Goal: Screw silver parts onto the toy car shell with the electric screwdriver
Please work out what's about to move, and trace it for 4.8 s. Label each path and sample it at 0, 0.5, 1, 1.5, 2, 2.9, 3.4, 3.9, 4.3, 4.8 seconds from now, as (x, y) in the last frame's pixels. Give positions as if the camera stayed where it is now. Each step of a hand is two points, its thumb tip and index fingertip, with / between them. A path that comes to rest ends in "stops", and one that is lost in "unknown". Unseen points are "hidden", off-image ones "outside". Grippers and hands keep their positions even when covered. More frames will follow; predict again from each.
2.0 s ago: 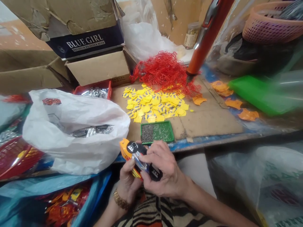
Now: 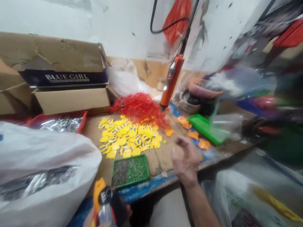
orange and red toy car shell: (107, 208) (108, 214) (109, 220) (109, 225) (108, 225) (110, 211) stops
silver plastic side part: (105, 216) (106, 219) (107, 222) (108, 225) (108, 223) (110, 213) (110, 212) (110, 212) (109, 213) (108, 215)
orange electric screwdriver: (172, 82) (171, 100) (171, 105) (173, 118) (171, 102) (168, 129) (161, 132) (160, 132) (162, 132) (163, 132)
right hand: (170, 150)/(174, 137) (165, 108)/(169, 100) (157, 131)/(150, 118) (158, 134)/(156, 133) (157, 119)/(155, 116) (147, 142)/(152, 137) (143, 141)/(148, 145) (143, 142)/(147, 144) (144, 141)/(147, 143) (146, 140)/(149, 142)

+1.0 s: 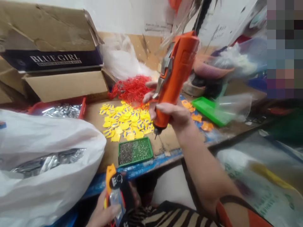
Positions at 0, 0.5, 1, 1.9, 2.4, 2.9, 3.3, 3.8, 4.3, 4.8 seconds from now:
orange and red toy car shell: (117, 192) (118, 196) (117, 196) (118, 186) stops
silver plastic side part: (116, 194) (117, 196) (117, 195) (118, 187) stops
orange electric screwdriver: (175, 81) (169, 101) (151, 91) (163, 111) (158, 114) stops
right hand: (159, 109)/(152, 97) (160, 114)/(158, 115) (160, 96)/(157, 96) (149, 124)/(154, 119) (145, 124)/(150, 128) (145, 125)/(149, 127) (146, 124)/(149, 127) (148, 123)/(151, 126) (147, 124)/(150, 126) (146, 126)/(150, 123)

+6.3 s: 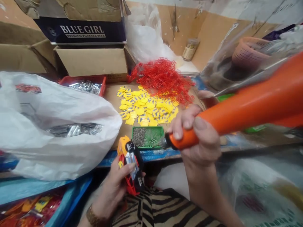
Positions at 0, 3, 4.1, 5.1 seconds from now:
orange electric screwdriver: (246, 107) (221, 96) (194, 107) (197, 107)
right hand: (194, 118)/(203, 111) (175, 116)/(179, 116) (167, 117)/(170, 114) (168, 117)/(172, 109)

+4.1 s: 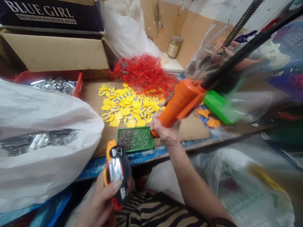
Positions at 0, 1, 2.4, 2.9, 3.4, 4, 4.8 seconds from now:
silver plastic side part: (116, 172) (117, 171) (120, 173) (120, 174) (120, 173) (124, 171) (127, 170)
orange electric screwdriver: (179, 106) (181, 106) hidden hidden hidden (213, 121) (210, 114)
left hand: (123, 181)/(126, 170) (124, 182)/(124, 163) (129, 184)/(120, 159) (130, 186)/(121, 161) (128, 186)/(122, 163) (122, 181)/(120, 163) (118, 169)/(117, 160)

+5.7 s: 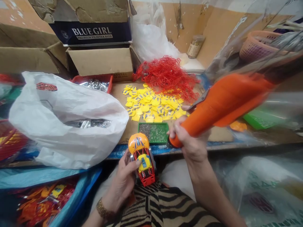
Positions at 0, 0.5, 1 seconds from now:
orange electric screwdriver: (223, 106) (220, 98) (235, 89)
left hand: (143, 158)/(140, 146) (133, 152)/(131, 146) (138, 158)/(135, 149)
right hand: (174, 125)/(180, 125) (184, 112)/(193, 110) (196, 105)/(204, 106)

